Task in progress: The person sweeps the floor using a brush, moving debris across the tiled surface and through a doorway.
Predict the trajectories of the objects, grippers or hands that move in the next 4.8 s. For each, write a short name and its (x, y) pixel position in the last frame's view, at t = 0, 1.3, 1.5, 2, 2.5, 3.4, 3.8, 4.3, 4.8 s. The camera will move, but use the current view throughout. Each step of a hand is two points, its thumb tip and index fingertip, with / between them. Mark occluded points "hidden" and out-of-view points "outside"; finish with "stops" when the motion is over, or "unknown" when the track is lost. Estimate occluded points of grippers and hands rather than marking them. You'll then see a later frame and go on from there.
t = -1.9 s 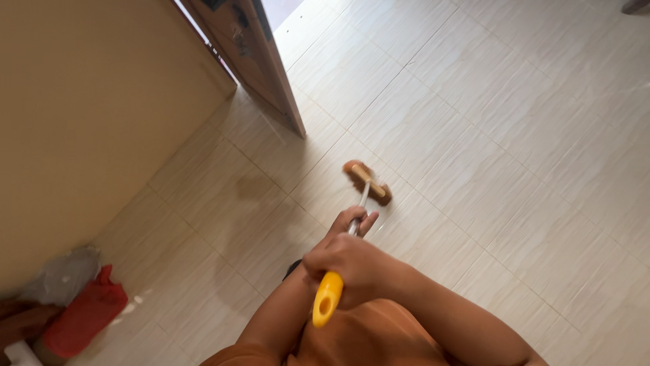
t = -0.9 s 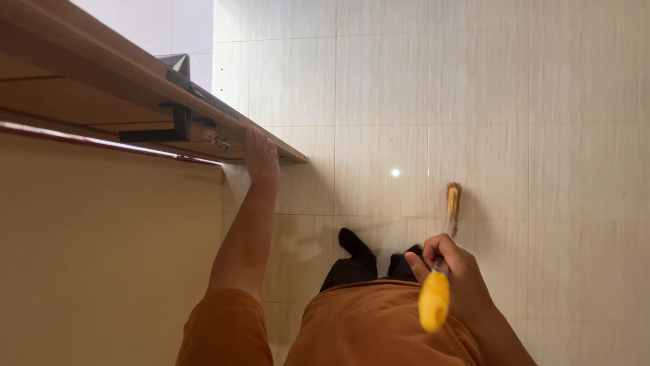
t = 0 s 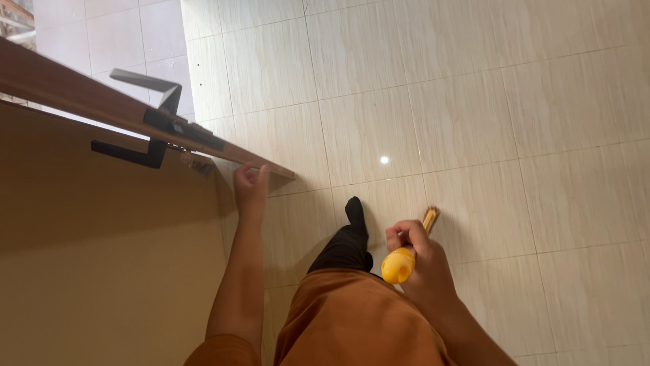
broom with yellow grip: (408, 249) (280, 321) (269, 318) (241, 336) (208, 297) (217, 275) (338, 333) (347, 266) (380, 262)
wooden door with black handle: (142, 120) (63, 195) (97, 187) stops
left hand: (266, 168)/(252, 165) (177, 262)/(173, 252) (216, 312)/(221, 279) outside outside outside outside (355, 360)/(336, 334) (389, 362)/(371, 331)
right hand: (386, 236)/(392, 235) (277, 310)/(284, 311) (264, 308)/(272, 306) (258, 307)/(258, 305) (228, 257)/(230, 242) (241, 233)/(239, 224) (347, 309)/(348, 303) (343, 238)/(337, 246) (364, 242)/(362, 243)

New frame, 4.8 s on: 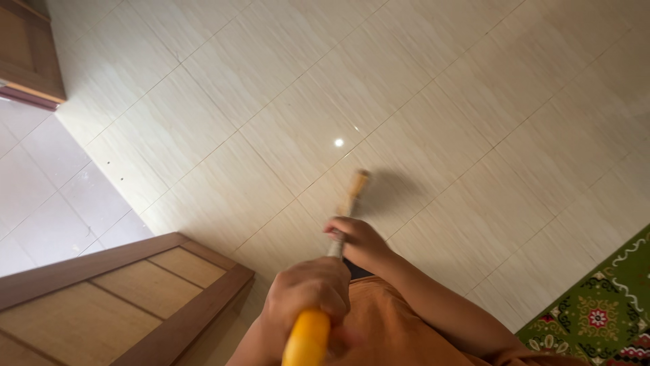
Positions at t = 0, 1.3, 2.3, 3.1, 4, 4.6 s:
broom with yellow grip: (336, 247) (162, 215) (117, 51) outside outside outside
left hand: (355, 340)/(330, 321) (97, 224)/(85, 230) (43, 52)/(41, 61) outside outside outside
right hand: (327, 234)/(328, 236) (189, 219)/(184, 215) (169, 50)/(163, 54) (17, 91)/(11, 93) (1, 154)/outside (14, 116)/(10, 121)

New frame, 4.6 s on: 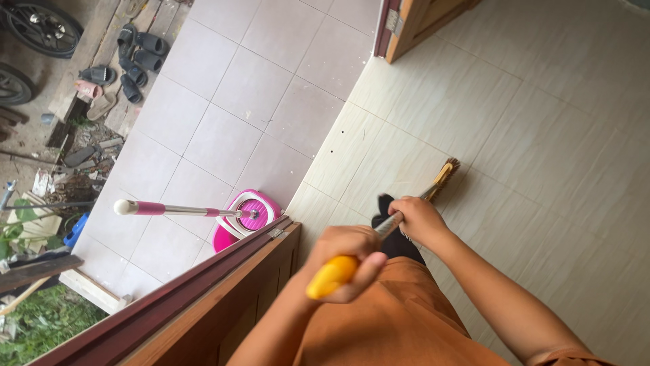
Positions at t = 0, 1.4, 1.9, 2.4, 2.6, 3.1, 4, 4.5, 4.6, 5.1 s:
broom with yellow grip: (389, 225) (333, 179) (352, 300) outside outside outside outside outside outside outside
left hand: (385, 253)/(357, 265) (405, 202)/(376, 218) (375, 337)/(342, 323) outside outside (450, 364)/outside outside (445, 334)/(448, 336) (435, 327)/(441, 329) (439, 330)/(443, 344)
right hand: (398, 216)/(391, 212) (318, 176)/(314, 174) (347, 268)/(333, 264) outside outside outside outside outside outside outside

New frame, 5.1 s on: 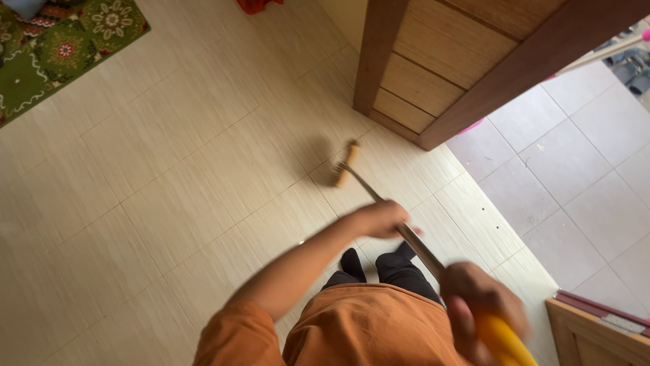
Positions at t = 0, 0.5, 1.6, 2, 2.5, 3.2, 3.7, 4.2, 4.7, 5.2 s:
broom with yellow grip: (408, 235) (404, 214) (503, 208) (573, 211) outside (587, 214) (638, 220) (567, 177) outside (511, 273)
left hand: (419, 236)/(391, 234) (396, 215)/(385, 209) (480, 215)/(455, 214) (549, 218)/(525, 213) (624, 243)/(594, 235) (554, 220)/(532, 215) (589, 239)/(567, 225) (541, 196)/(526, 189) (597, 234)/(586, 230) (526, 310)/(541, 315)
right hand: (457, 298)/(463, 301) (431, 235)/(436, 247) (577, 226)/(592, 242) (613, 250)/(625, 251) outside (642, 242)/outside outside (585, 198)/(583, 186) outside (488, 305)/(525, 323)

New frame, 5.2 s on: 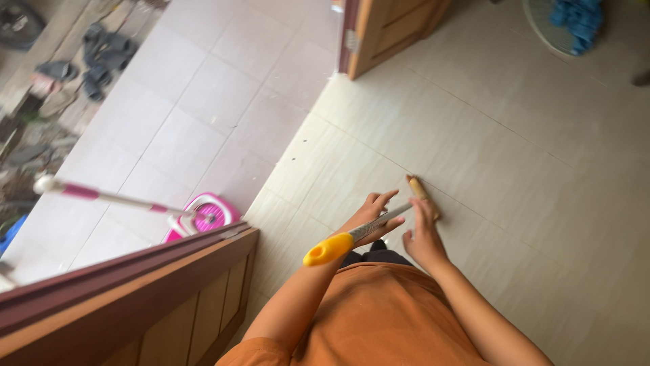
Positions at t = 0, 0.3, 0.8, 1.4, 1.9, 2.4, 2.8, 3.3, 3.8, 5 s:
broom with yellow grip: (371, 226) (398, 234) (407, 247) (257, 248) (351, 290) (365, 297) (476, 302) (600, 251) (609, 188) outside
left hand: (403, 222)/(397, 192) (435, 251)/(431, 236) (434, 271)/(414, 273) (307, 356)/(277, 325) outside outside (533, 365)/(509, 356) (597, 265)/(567, 263) (608, 186)/(573, 181) outside
right hand: (406, 229)/(408, 198) (406, 240)/(401, 228) (398, 246)/(395, 243) (244, 233)/(245, 226) (348, 268)/(344, 263) (333, 258)/(332, 253) (447, 281)/(442, 275) (428, 296)/(437, 302) (445, 259)/(438, 275) (601, 146)/(589, 142)

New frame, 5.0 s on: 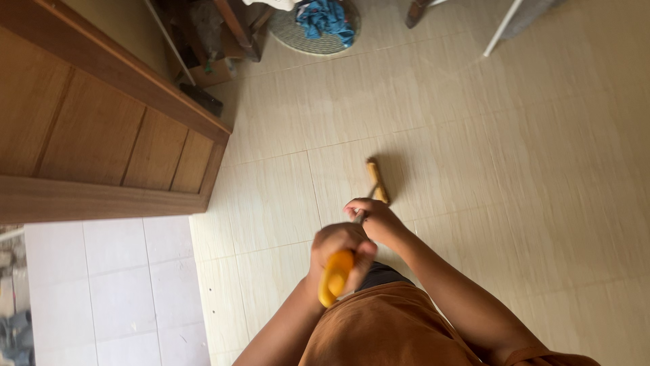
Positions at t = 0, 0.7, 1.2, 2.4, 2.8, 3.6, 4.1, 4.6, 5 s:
broom with yellow grip: (359, 219) (347, 206) (365, 147) (395, 28) outside (355, 22) (286, 39) (257, 94) (250, 80)
left hand: (374, 241)/(359, 253) (394, 250)/(364, 246) (369, 157)/(352, 166) (398, 3)/(391, 8) outside outside outside/(292, 21) (262, 49)/(260, 83) (244, 56)/(242, 80)
right hand: (353, 213)/(346, 212) (342, 208)/(330, 202) (364, 153)/(360, 153) (402, 48)/(396, 46) (381, 28)/(376, 30) (359, 55)/(361, 57) (290, 62)/(285, 61) (274, 120)/(270, 124) (266, 90)/(256, 94)

